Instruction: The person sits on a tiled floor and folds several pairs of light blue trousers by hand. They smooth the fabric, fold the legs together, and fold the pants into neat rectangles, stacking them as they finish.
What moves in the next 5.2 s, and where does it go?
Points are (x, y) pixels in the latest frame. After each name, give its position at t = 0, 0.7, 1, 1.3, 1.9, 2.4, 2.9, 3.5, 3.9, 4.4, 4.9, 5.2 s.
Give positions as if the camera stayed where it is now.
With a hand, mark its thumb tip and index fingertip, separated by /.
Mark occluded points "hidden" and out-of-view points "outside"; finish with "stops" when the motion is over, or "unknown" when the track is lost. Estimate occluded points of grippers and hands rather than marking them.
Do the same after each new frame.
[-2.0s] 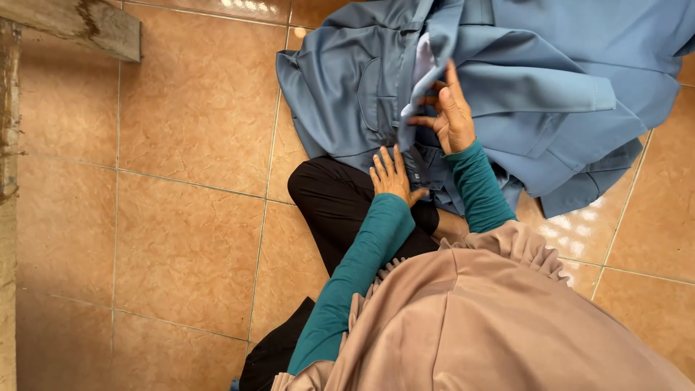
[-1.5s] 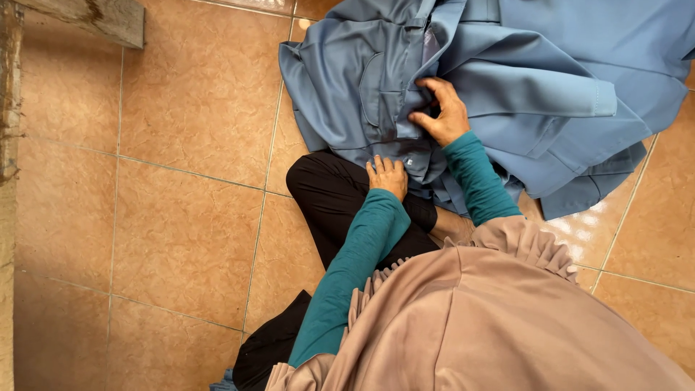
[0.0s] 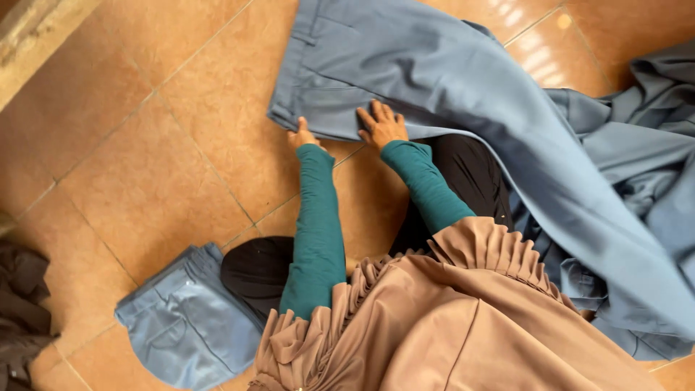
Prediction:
light blue trousers: (478, 98) (344, 118) (350, 104) (320, 131) (248, 154) (239, 148) (241, 138) (258, 133) (252, 132) (238, 123) (246, 128) (238, 132)
left hand: (300, 114)/(292, 125) (277, 166)/(301, 175) (294, 169)/(306, 179) (239, 185)/(251, 197) (250, 186)/(264, 202) (246, 166)/(248, 169) (224, 158)/(231, 161) (257, 182)/(260, 188) (254, 167)/(261, 178) (199, 170)/(212, 176) (208, 155)/(227, 166) (163, 167)/(174, 170)
right hand: (360, 132)/(358, 109) (328, 182)/(312, 170) (379, 141)/(365, 130) (373, 161)/(353, 147) (369, 178)/(351, 167) (424, 112)/(451, 68) (441, 80)/(456, 74) (429, 99)/(441, 96) (408, 129)/(418, 122) (421, 45)/(424, 46) (426, 48)/(431, 45) (433, 74)/(436, 68)

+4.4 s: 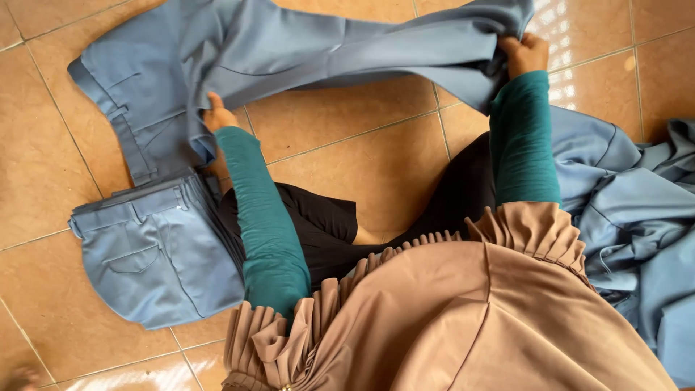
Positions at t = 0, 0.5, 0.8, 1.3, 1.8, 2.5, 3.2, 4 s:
light blue trousers: (277, 52) (288, 61) (284, 61) (287, 74) (291, 70) (292, 73) (355, 92) (305, 88)
left hand: (209, 90)/(218, 103) (233, 77)/(245, 97) (186, 71)/(190, 80) (235, 107)/(233, 118) (253, 111)/(255, 128) (301, 118)/(305, 144) (454, 125)/(456, 98) (320, 102)/(306, 89)
right hand: (499, 39)/(500, 41) (501, 44)/(503, 43) (499, 73)/(503, 68) (492, 107)/(501, 107) (503, 89)/(514, 91) (472, 98)/(505, 98) (599, 40)/(597, 20) (402, 90)/(400, 78)

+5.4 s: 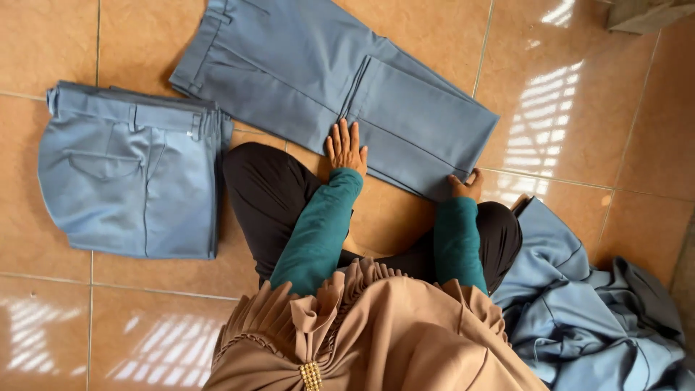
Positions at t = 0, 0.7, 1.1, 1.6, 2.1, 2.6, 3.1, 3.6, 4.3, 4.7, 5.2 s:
light blue trousers: (342, 96) (394, 120) (376, 115) (417, 139) (419, 140) (414, 127) (414, 127) (414, 127) (414, 127) (407, 132) (360, 166)
left hand: (366, 147)/(356, 123) (388, 182)/(394, 184) (386, 191)/(387, 203) (351, 143)/(339, 127) (346, 141)/(338, 139) (358, 144)/(355, 119) (374, 143)/(373, 119) (369, 134)/(363, 111) (353, 134)/(339, 111) (344, 153)/(312, 130) (384, 148)/(335, 125)
right hand: (449, 175)/(474, 166) (454, 115)/(463, 105) (393, 177)/(396, 153) (437, 194)/(432, 166) (436, 193)/(434, 160) (421, 174)/(433, 151) (470, 126)/(487, 114) (410, 151)/(425, 133) (431, 173)/(447, 159) (406, 195)/(433, 164) (391, 210)/(389, 207)

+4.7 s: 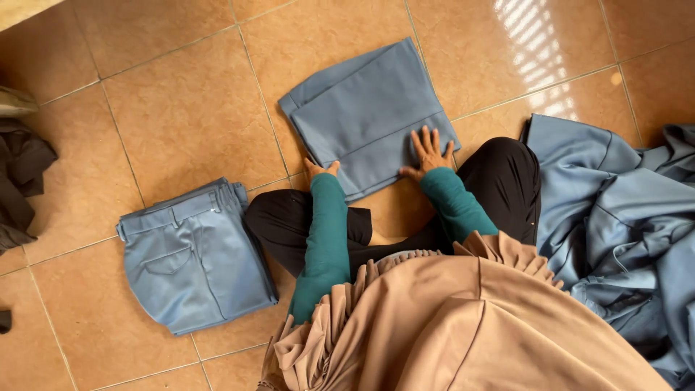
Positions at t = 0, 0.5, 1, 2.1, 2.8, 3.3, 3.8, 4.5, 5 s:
light blue trousers: (369, 117) (327, 161) (365, 135) (375, 127) (201, 218) (202, 260) (198, 269) stops
left hand: (340, 163)/(306, 159) (334, 138)/(297, 141) (387, 177)/(372, 158) (334, 141)/(321, 144) (150, 225)/(134, 227) (169, 288)/(154, 297) (191, 245)/(161, 251) (227, 227)/(198, 230) (236, 203)/(208, 202)
right hand: (402, 171)/(412, 132) (398, 190)/(396, 189) (408, 182)/(411, 171) (405, 127)/(418, 114) (226, 209)/(225, 180) (244, 264)/(244, 235) (218, 215)/(198, 196) (222, 219)/(202, 202) (237, 195)/(223, 175)

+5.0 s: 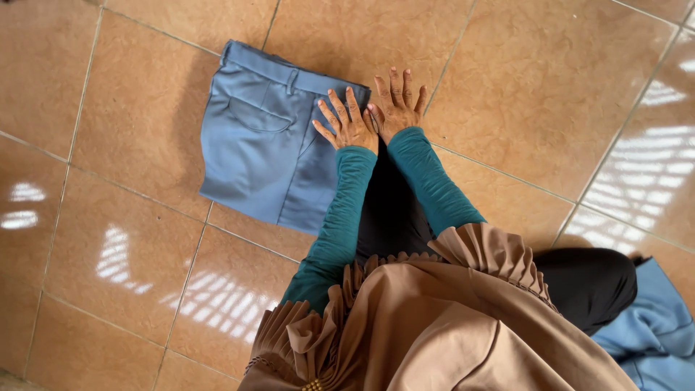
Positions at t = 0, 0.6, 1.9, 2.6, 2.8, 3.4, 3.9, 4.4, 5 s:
light blue trousers: hidden hidden outside (680, 369) (643, 333) outside outside outside outside
left hand: (365, 110)/(347, 89) (499, 139)/(501, 111) (592, 385)/(612, 384) (657, 203)/(664, 195) (648, 219)/(665, 210) (609, 239)/(649, 230) (607, 209)/(596, 213) (641, 223)/(624, 213) (640, 155)/(600, 149)
right hand: (372, 104)/(378, 75) (508, 135)/(534, 120) outside outside outside outside outside outside (627, 183)/(625, 188)

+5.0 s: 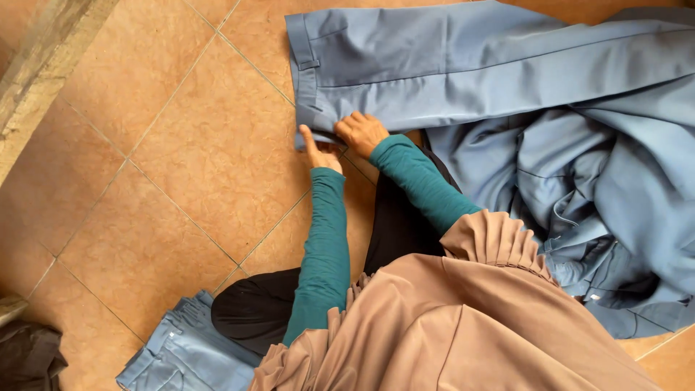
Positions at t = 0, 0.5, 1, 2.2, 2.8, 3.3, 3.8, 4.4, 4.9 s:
light blue trousers: (483, 67) (437, 67) (376, 91) (268, 187) (252, 192) (198, 187) (241, 195) (244, 186) (239, 192)
left hand: (309, 118)/(308, 128) (269, 133)/(274, 145) (216, 189)/(224, 193) (222, 246)/(230, 252) (248, 207)/(258, 216) (133, 235)/(157, 236) (211, 250)/(201, 258) (271, 215)/(268, 213) (269, 229)/(266, 228)
right hand: (335, 130)/(341, 129) (379, 109)/(380, 116) (344, 154)/(347, 145) (340, 160)/(343, 159) (345, 159)/(349, 161) (333, 91)/(300, 91) (368, 163)/(360, 152) (361, 129)/(371, 116) (364, 139)/(369, 133)

